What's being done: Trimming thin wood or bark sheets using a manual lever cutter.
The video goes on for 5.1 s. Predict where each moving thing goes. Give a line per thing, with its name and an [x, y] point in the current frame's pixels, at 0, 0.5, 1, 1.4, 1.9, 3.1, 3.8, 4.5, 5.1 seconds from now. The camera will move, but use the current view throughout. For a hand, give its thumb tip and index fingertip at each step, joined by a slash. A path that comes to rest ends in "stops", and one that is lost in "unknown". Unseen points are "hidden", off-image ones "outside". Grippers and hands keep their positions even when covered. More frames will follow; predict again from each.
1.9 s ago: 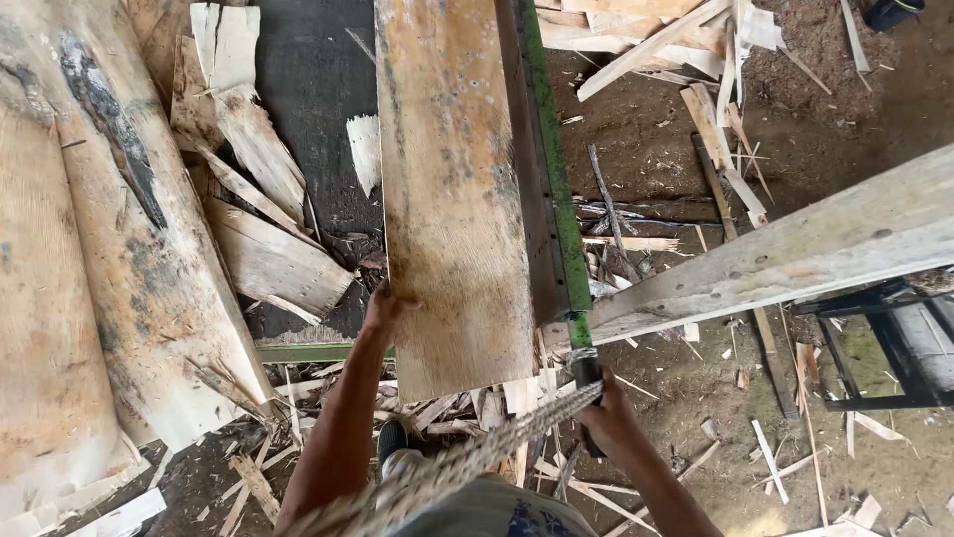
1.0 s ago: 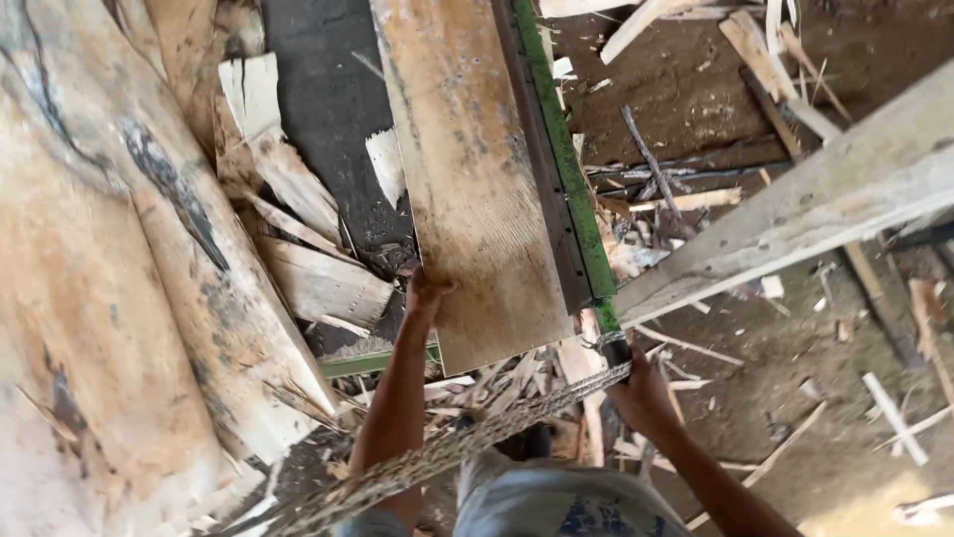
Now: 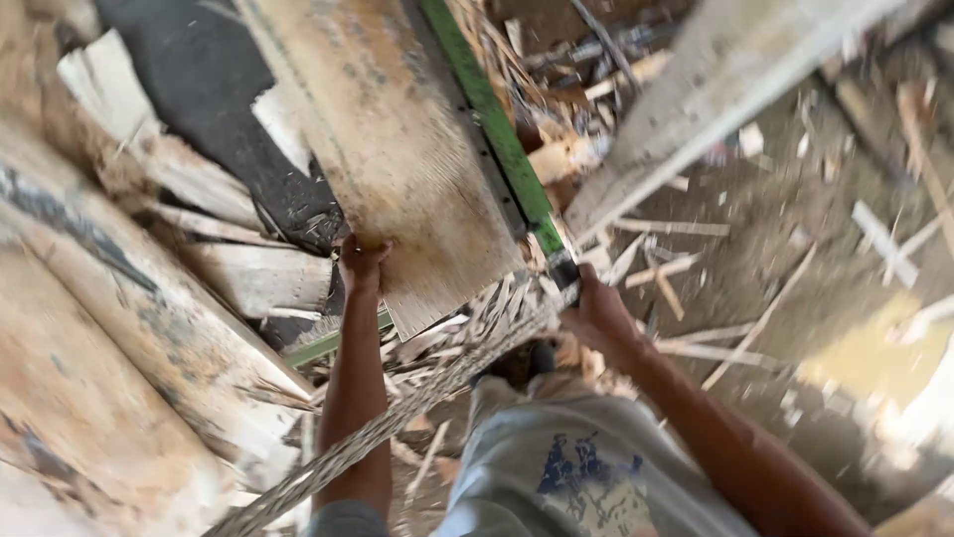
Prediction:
long rectangular veneer sheet: [385, 127] [344, 130] [347, 121] [326, 130] [326, 130] [326, 130] [343, 131] [315, 181] [209, 335]
green cutter lever with black handle: [489, 127] [402, 116] [399, 115] [424, 110] [415, 78] [417, 84] [459, 102] [399, 108] [314, 169]
left hand: [388, 240]/[366, 227] [387, 259]/[359, 242] [391, 256]/[363, 238] [390, 255]/[348, 234] [622, 295]/[641, 300] [505, 275]/[486, 231] [344, 335]/[343, 326] [361, 375]/[361, 357] [273, 487]/[286, 424]
right hand: [570, 310]/[573, 274] [555, 329]/[565, 302] [555, 334]/[565, 305] [559, 332]/[571, 298] [568, 312]/[576, 279] [555, 323]/[555, 304] [555, 330]/[566, 304] [554, 335]/[551, 330] [445, 422]/[430, 409]

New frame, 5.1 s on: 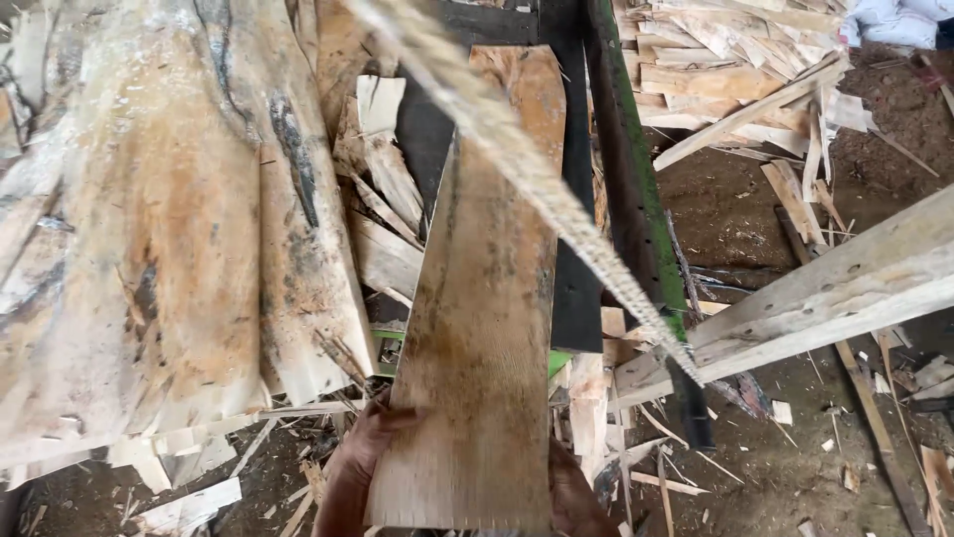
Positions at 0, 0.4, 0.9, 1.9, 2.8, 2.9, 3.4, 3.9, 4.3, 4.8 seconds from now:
long rectangular veneer sheet: [489, 261] [454, 288] [372, 223] [350, 281] [234, 247] [164, 270] outside outside stops
left hand: [406, 409]/[413, 377] [379, 429]/[392, 420] [415, 399]/[440, 389] [357, 364]/[363, 360] [290, 326]/[287, 315] [240, 337]/[237, 331] outside outside [218, 403]/[220, 382] [322, 418]/[326, 397]
right hand: [549, 443]/[524, 434] [489, 453]/[513, 424] [407, 436]/[401, 423] [506, 498]/[515, 464] [485, 406]/[480, 383] [465, 385]/[458, 362] [212, 315]/[209, 305] [150, 442]/[137, 431] [256, 426]/[256, 420] [349, 456]/[353, 449]

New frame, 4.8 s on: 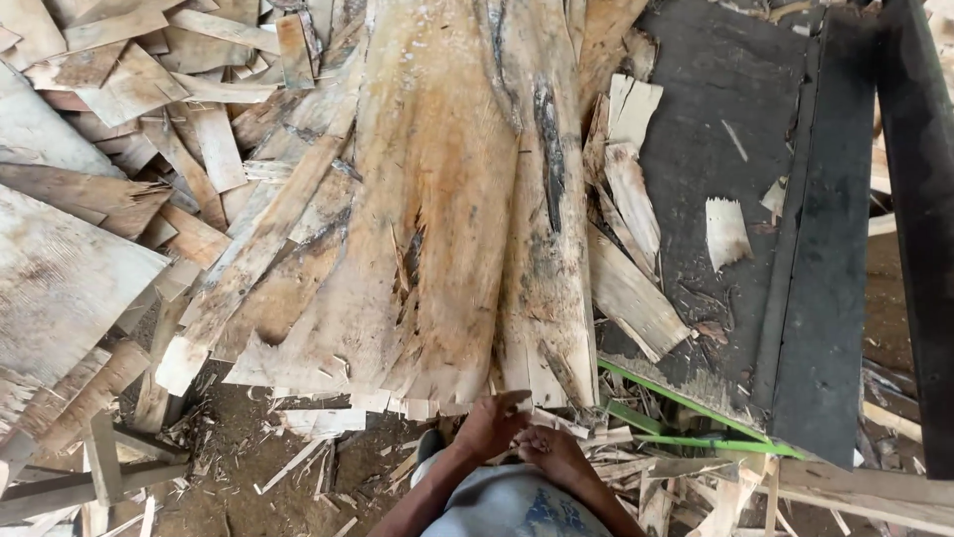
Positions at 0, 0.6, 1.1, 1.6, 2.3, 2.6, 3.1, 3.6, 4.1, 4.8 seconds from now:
split orange veneer sheet with white speckles: [440, 186] [428, 188] [431, 194] [433, 183] [438, 161] [487, 162] [484, 171] [597, 205] [625, 188] [610, 234]
wide veneer sheet with dark bark streak: hidden hidden hidden hidden [298, 244] [298, 244] [298, 244] [298, 244] [298, 244] [487, 105]
left hand: [526, 416]/[527, 394] [362, 341]/[318, 317] [341, 325]/[320, 323] [340, 277]/[348, 303] [545, 393]/[564, 364] [440, 352]/[420, 313] [462, 326]/[446, 288] [462, 328]/[442, 285] [459, 329]/[438, 287] [381, 281]/[374, 289]
right hand: [521, 454]/[522, 447] [484, 401]/[502, 378] [466, 423]/[491, 372] [407, 407]/[423, 337] [443, 369]/[442, 331] [547, 308]/[537, 331] [566, 311]/[557, 323] [714, 342]/[709, 351] [769, 363]/[771, 363] [685, 399]/[682, 403]

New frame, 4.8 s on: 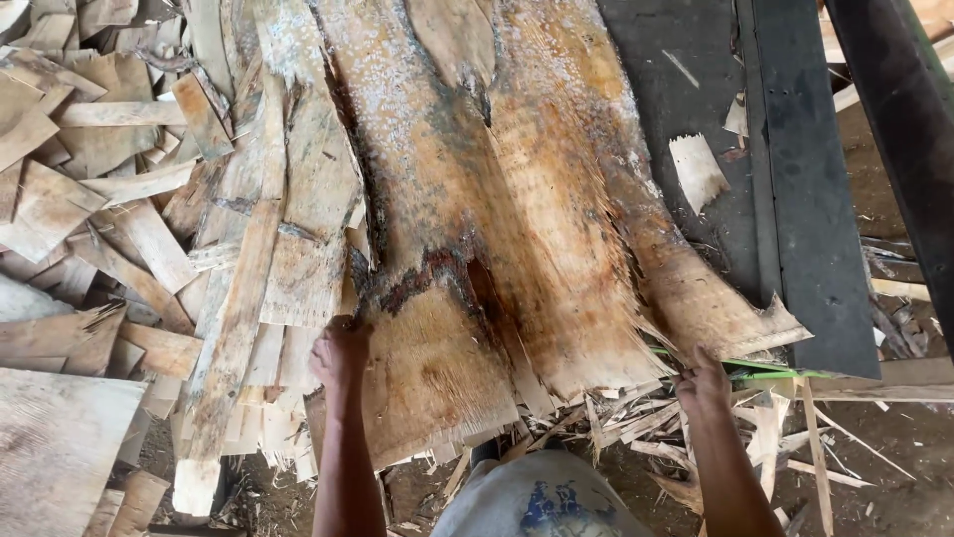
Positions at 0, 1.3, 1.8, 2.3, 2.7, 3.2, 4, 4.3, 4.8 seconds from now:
split orange veneer sheet with white speckles: [581, 201] [556, 230] [554, 228] [553, 228] [545, 229] [552, 218] [559, 189] [568, 174] [559, 165]
wide veneer sheet with dark bark streak: [410, 224] [405, 213] [390, 229] [384, 237] [384, 244] [397, 251] [383, 236] [380, 251] [380, 251]
left hand: [366, 325]/[361, 333] [393, 325]/[358, 297] [447, 316]/[419, 284] [445, 312]/[419, 279] [444, 311]/[420, 283] [435, 316]/[409, 293] [415, 245]/[404, 239] [458, 159]/[432, 136] [455, 130]/[419, 112]
right hand: [699, 343]/[696, 345] [641, 414]/[631, 412] [611, 430]/[599, 439] [573, 434]/[571, 440] [587, 423]/[581, 426] [630, 259]/[633, 255] [606, 185]/[622, 187] [607, 178]/[615, 185] [603, 183]/[641, 190]

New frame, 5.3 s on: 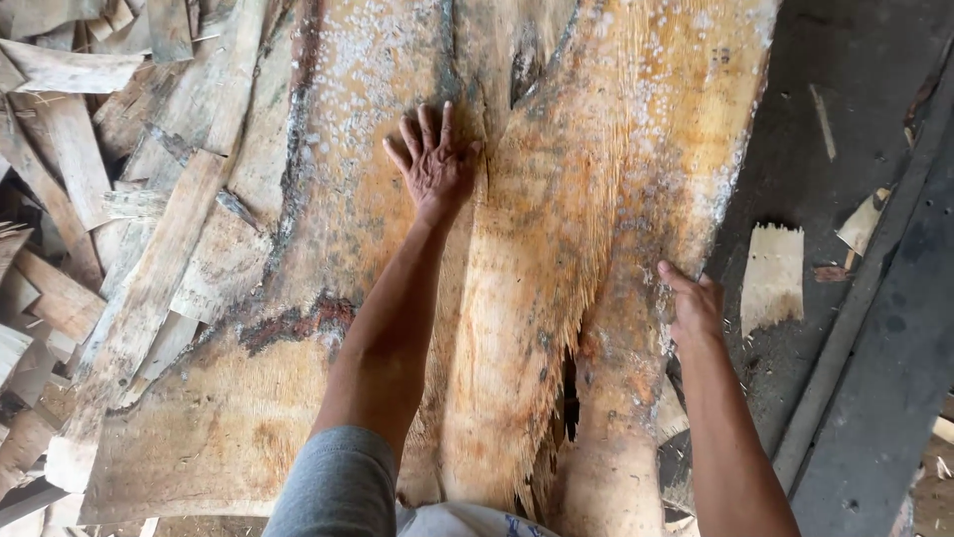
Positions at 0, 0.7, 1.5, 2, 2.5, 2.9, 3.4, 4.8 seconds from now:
split orange veneer sheet with white speckles: [604, 224] [739, 328] [755, 395] [744, 438] [781, 488] [786, 475] [779, 470] [766, 453]
left hand: [480, 142]/[445, 102] [512, 239]/[488, 190] [598, 502]/[589, 472] [572, 525]/[571, 495] outside/[606, 520] outside/[620, 500] [636, 526]/[622, 486] [631, 491]/[622, 466]
right hand: [658, 265]/[699, 278] [791, 348]/[805, 344] outside outside outside outside outside outside

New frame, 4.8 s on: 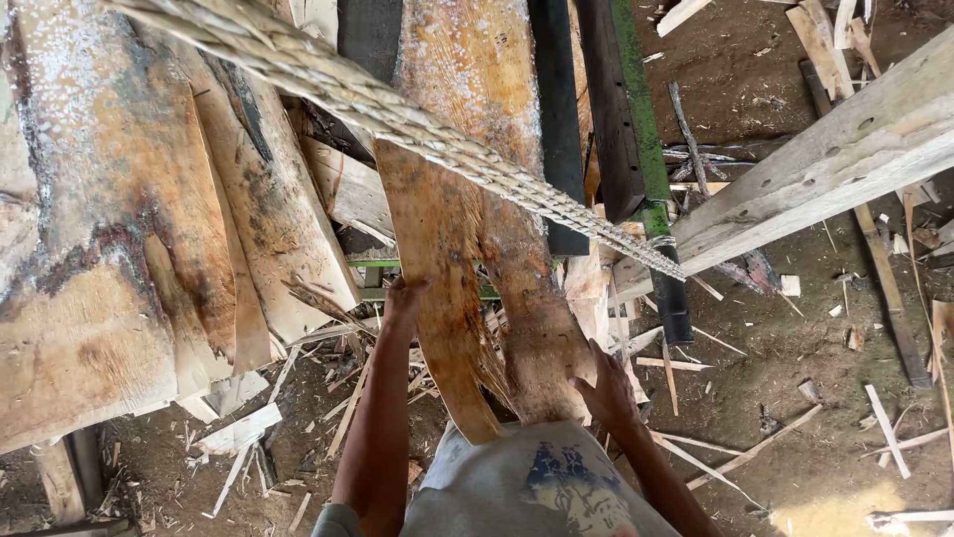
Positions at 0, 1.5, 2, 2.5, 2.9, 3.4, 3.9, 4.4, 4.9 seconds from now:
green cutter lever with black handle: [626, 119] [626, 119] [626, 119] [626, 119] [626, 119] [626, 119] [626, 119] [623, 100] [644, 70]
split orange veneer sheet with white speckles: [470, 186] [473, 115] [496, 157] [506, 169] [480, 163] [481, 123] [454, 146] [476, 153] [511, 156]
left hand: [432, 280]/[426, 273] [488, 216]/[485, 205] [439, 305]/[402, 286] [448, 311]/[445, 303] [434, 296]/[434, 291] [468, 260]/[494, 261] [422, 265]/[423, 250] [431, 249]/[449, 233] [460, 244]/[475, 232]
right hand: [572, 380]/[595, 340] [516, 348]/[474, 326] [517, 347]/[538, 318] [570, 362]/[562, 357] [507, 335]/[514, 314] [460, 313]/[455, 260] [463, 338]/[470, 299] [669, 292]/[641, 273] [666, 301]/[668, 252]

